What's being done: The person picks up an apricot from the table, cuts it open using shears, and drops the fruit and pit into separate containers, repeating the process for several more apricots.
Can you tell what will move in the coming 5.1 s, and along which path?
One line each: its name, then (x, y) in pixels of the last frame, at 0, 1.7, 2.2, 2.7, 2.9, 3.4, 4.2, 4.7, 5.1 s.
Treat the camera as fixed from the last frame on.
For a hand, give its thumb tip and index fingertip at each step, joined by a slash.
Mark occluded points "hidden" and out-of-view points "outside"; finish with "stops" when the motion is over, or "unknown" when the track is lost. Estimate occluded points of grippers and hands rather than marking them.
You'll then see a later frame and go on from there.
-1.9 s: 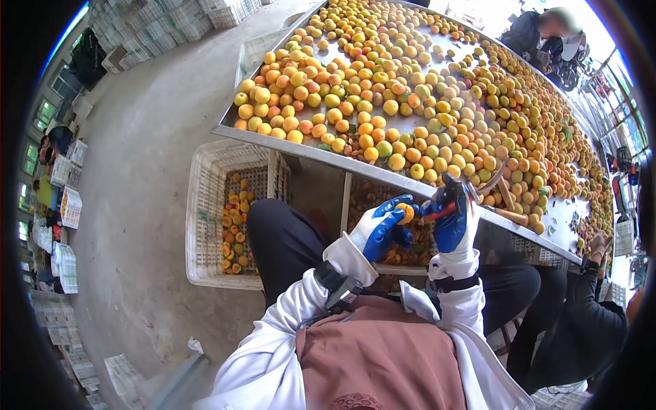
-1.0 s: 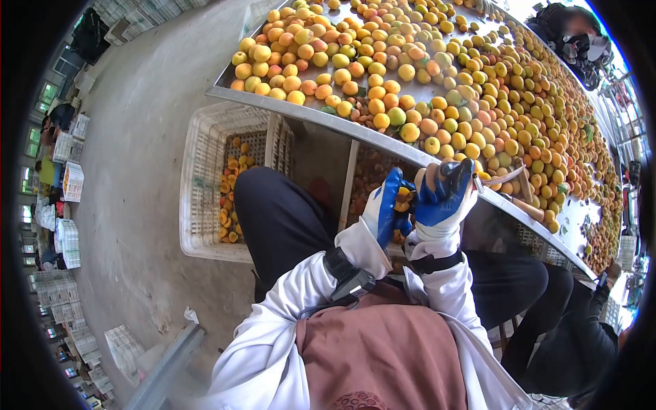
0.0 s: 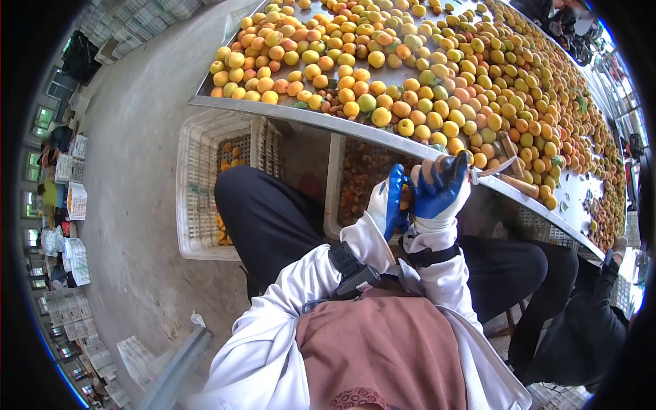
curved-blade cutter with red handle: (476, 175) (455, 202) (458, 201) (440, 210) (429, 208) (416, 207) (381, 208) (395, 229) (451, 214)
white plastic basket of pits and scraps: (369, 184) (369, 184) (381, 199) (371, 202) (370, 216) (368, 219) (382, 183) (378, 189) (374, 187)
left hand: (395, 168)/(409, 189) (344, 263)/(346, 251) (354, 255)/(350, 252) (363, 239)/(360, 236) (367, 236)/(364, 234) (366, 249)/(364, 247) (197, 145)/(190, 133) (214, 192)/(201, 181) (392, 60)/(394, 46)
right hand: (467, 160)/(447, 167) (450, 209)/(452, 202) (451, 206)/(452, 196) (441, 217)/(441, 208) (430, 213)/(431, 206) (419, 218)/(421, 213) (378, 219)/(383, 216) (393, 239)/(397, 235) (445, 230)/(449, 215)

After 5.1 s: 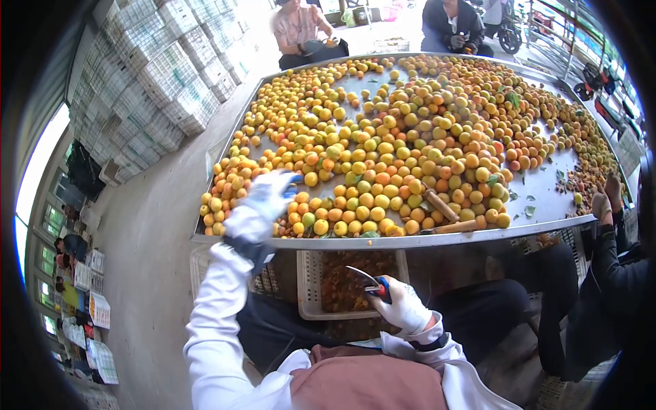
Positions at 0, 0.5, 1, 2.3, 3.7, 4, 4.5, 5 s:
curved-blade cutter with red handle: (374, 284) (402, 274) (411, 267) (356, 265) (357, 263) (366, 262) (364, 268) (362, 275)
orange apricot: hidden hidden (384, 175) (343, 261) (349, 284) (349, 275) (350, 289) (336, 281)
left hand: (298, 190)/(297, 178) (389, 176)/(389, 172) (386, 181)/(383, 159) (340, 264)/(342, 248) (355, 291)/(345, 272) (351, 280)/(349, 266) (336, 273)/(345, 270) (315, 267)/(341, 263)
right hand: (372, 297)/(374, 285) (403, 289)/(407, 277) (410, 284)/(411, 269) (354, 283)/(356, 272) (354, 273)/(349, 279) (362, 270)/(355, 272) (354, 283)/(350, 284) (347, 281)/(351, 271)

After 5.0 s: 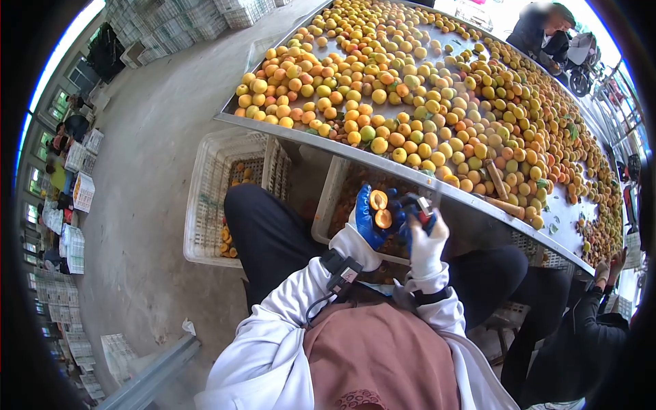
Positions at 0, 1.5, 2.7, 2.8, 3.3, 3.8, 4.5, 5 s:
curved-blade cutter with red handle: (426, 210) (435, 202) (420, 202) (424, 202) (412, 208) (413, 214) (417, 217) (420, 214)
orange apricot: (380, 208) (384, 187) hidden hidden hidden hidden hidden hidden
small orange apricot: hidden hidden (371, 112) (376, 113) (398, 171) (410, 182) (414, 185) (419, 192)
left hand: (363, 185)/(393, 191) (377, 169)/(394, 188) (369, 118)/(369, 103) (380, 123)/(380, 107) (399, 175)/(404, 161) (411, 188)/(411, 174) (414, 192)/(417, 173) (420, 201)/(423, 181)
right hand: (408, 211)/(415, 202) (419, 202)/(417, 209) (414, 215)/(416, 203) (418, 214)/(417, 203) (405, 219)/(407, 213) (406, 228)/(411, 216) (408, 229)/(411, 219) (412, 227)/(411, 216)

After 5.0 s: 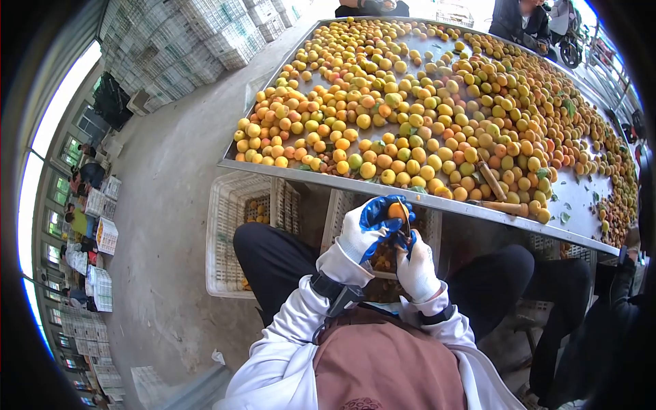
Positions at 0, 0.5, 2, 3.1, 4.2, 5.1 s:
curved-blade cutter with red handle: (408, 232) (409, 227) (401, 222) (454, 205) (417, 212) (406, 209)
small orange apricot: (398, 212) (401, 211) (389, 239) (398, 233) hidden hidden
left hand: (398, 221)/(401, 201) (409, 214)/(410, 207) (384, 223)/(394, 229) (391, 217)/(405, 233) (397, 213)/(394, 197) (257, 177)/(249, 175)
right hand: (402, 246)/(399, 235) (397, 240)/(391, 237) (387, 250)/(385, 239) (441, 194)/(433, 186) (396, 218)/(388, 219) (401, 216)/(400, 200)

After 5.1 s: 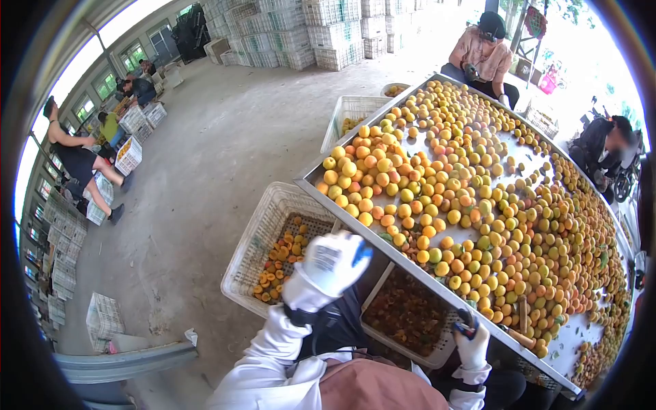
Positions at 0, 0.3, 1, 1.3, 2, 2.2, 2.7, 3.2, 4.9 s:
curved-blade cutter with red handle: (464, 325) (493, 301) (490, 299) (465, 312) (457, 329) (455, 320) (447, 317) (470, 328) (496, 317)
orange apricot: hidden hidden (408, 181) (454, 269) (460, 317) (457, 311) (449, 311) (442, 301) (432, 316)
left hand: (367, 255)/(358, 247) (364, 189)/(361, 169) (407, 179)/(414, 173) (451, 283)/(458, 256) (459, 326)/(465, 307) (455, 314)/(458, 306) (453, 309)/(452, 308) (447, 307)/(446, 296) (429, 291)/(438, 310)
right hand: (458, 328)/(462, 315) (486, 311)/(490, 306) (484, 303)/(485, 295) (456, 320)/(458, 311) (448, 336)/(452, 331) (443, 327)/(448, 323) (436, 324)/(428, 324) (460, 330)/(459, 324) (498, 310)/(488, 309)

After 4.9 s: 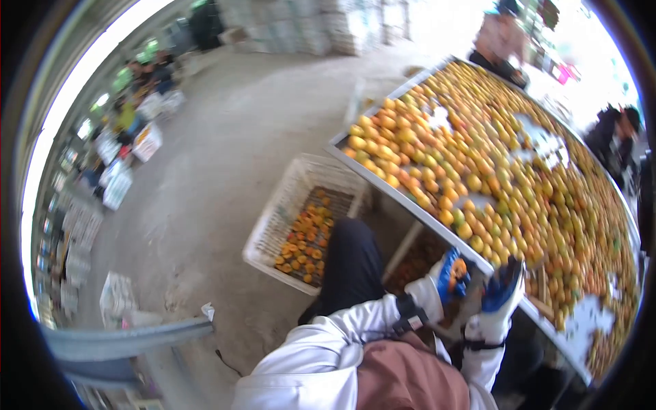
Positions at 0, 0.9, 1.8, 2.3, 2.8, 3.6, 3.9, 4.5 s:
curved-blade cutter with red handle: (520, 271) (521, 273) (528, 270) (504, 281) (517, 281) hidden hidden (480, 269)
orange apricot: (457, 272) hidden hidden (449, 250) hidden hidden hidden hidden
large yellow apricot: hidden hidden hidden hidden hidden hidden (442, 134) (469, 212)
left hand: (454, 246)/(463, 266) (468, 261)/(475, 266) (473, 262)/(480, 266) (448, 229)/(458, 241) (358, 186)/(357, 184) (396, 123)/(395, 116) (446, 144)/(443, 128) (468, 216)/(475, 198)
right hand: (521, 263)/(511, 263) (516, 259)/(501, 264) (506, 264)/(509, 250) (505, 271)/(496, 279) (514, 281)/(510, 277) (521, 276)/(520, 271) (522, 274)/(517, 272) (470, 274)/(469, 269)

